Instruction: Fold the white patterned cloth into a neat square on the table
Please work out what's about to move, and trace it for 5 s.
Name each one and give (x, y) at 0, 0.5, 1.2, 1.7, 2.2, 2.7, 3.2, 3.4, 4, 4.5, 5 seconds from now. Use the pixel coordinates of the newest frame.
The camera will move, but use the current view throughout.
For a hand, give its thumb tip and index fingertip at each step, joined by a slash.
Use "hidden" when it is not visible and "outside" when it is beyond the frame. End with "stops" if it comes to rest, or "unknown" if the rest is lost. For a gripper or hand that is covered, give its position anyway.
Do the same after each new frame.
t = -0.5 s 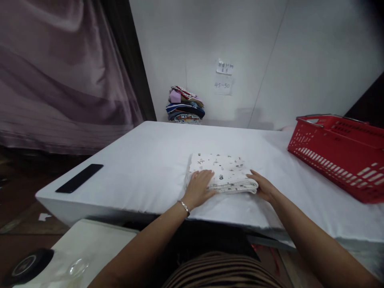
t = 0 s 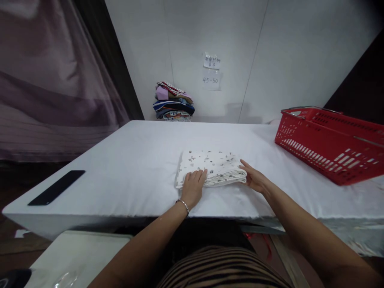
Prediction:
white patterned cloth: (211, 168) (210, 172) (208, 172) (210, 170) (207, 184) (203, 180) stops
left hand: (198, 183)/(208, 170) (195, 184)/(206, 172) (179, 180)/(188, 166) (176, 173)/(183, 157) (170, 148)/(176, 130) (179, 157)/(182, 149) (191, 162)/(190, 154) (195, 169)/(189, 159) unknown
right hand: (239, 167)/(240, 160) (240, 176)/(237, 169) (238, 192)/(231, 174) (235, 182)/(233, 174) (240, 153)/(233, 154) (223, 157)/(222, 161) (216, 157)/(217, 149) (209, 167)/(210, 157) (207, 175)/(208, 162) (207, 180)/(208, 168) (208, 179)/(208, 169)

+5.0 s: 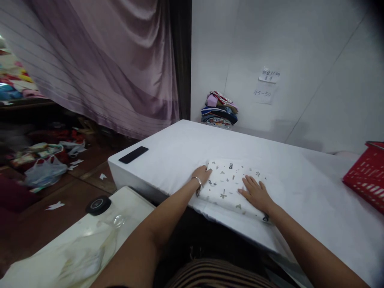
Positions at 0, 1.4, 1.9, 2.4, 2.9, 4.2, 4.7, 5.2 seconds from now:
left hand: (211, 170)/(208, 172) (207, 184)/(204, 181) (204, 182)/(204, 182) (213, 166)/(208, 170) (213, 162)/(208, 167) (207, 166)/(207, 170) (209, 188)/(208, 179) (209, 188)/(208, 179)
right hand: (240, 190)/(243, 179) (268, 204)/(271, 194) (268, 204)/(272, 194) (260, 182)/(266, 176) (259, 182)/(265, 176) (264, 181)/(265, 179) (267, 182)/(267, 181) (239, 205)/(237, 193)

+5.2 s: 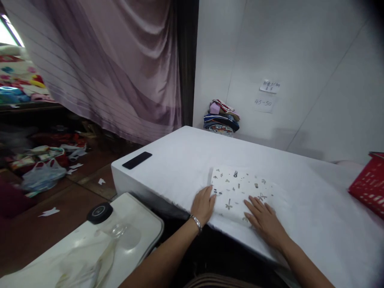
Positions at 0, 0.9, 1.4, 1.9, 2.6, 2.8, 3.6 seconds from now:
right hand: (245, 215)/(243, 202) (262, 217)/(260, 207) (272, 221)/(272, 209) (272, 223)/(271, 212) (269, 223)/(270, 212) (269, 223)/(269, 211) (268, 218)/(269, 207)

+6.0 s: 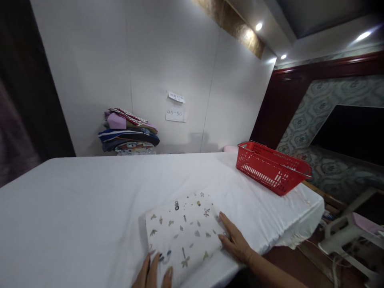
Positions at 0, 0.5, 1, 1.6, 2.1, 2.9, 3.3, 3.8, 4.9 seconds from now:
white patterned cloth: hidden (192, 236) (195, 234) (195, 230) (195, 230) (209, 211) stops

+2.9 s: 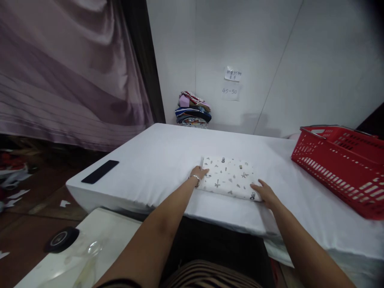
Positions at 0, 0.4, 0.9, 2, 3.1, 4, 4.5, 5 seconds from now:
white patterned cloth: (229, 178) (228, 176) (226, 175) (226, 175) (225, 178) (225, 178) (227, 179) (228, 160)
left hand: (209, 168)/(202, 165) (203, 180)/(198, 174) (200, 189)/(196, 189) (203, 186)/(199, 184) (214, 177)/(212, 171) (209, 162)/(205, 160) unknown
right hand: (252, 181)/(259, 177) (245, 181)/(251, 169) (233, 190)/(233, 181) (232, 190)/(233, 181) (232, 175)/(234, 167) (246, 169)/(253, 164) (244, 161)/(245, 163) (253, 144)/(261, 133)

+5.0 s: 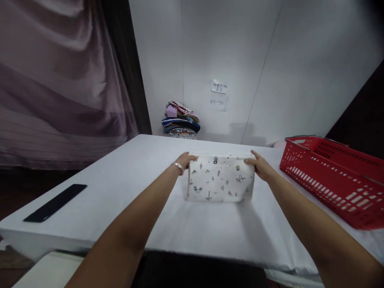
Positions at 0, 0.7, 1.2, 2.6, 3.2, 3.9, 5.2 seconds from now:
white patterned cloth: (220, 178) (214, 204) stops
left hand: (198, 158)/(193, 153) (177, 234)/(191, 220) (197, 237)/(198, 223) (206, 232)/(207, 229) (216, 241)/(220, 222) (206, 222)/(203, 205) (196, 201)/(190, 189)
right hand: (246, 158)/(252, 146) (253, 229)/(244, 216) (248, 230)/(241, 215) (240, 230)/(234, 225) (239, 233)/(232, 226) (224, 214)/(223, 202) (224, 190)/(227, 181)

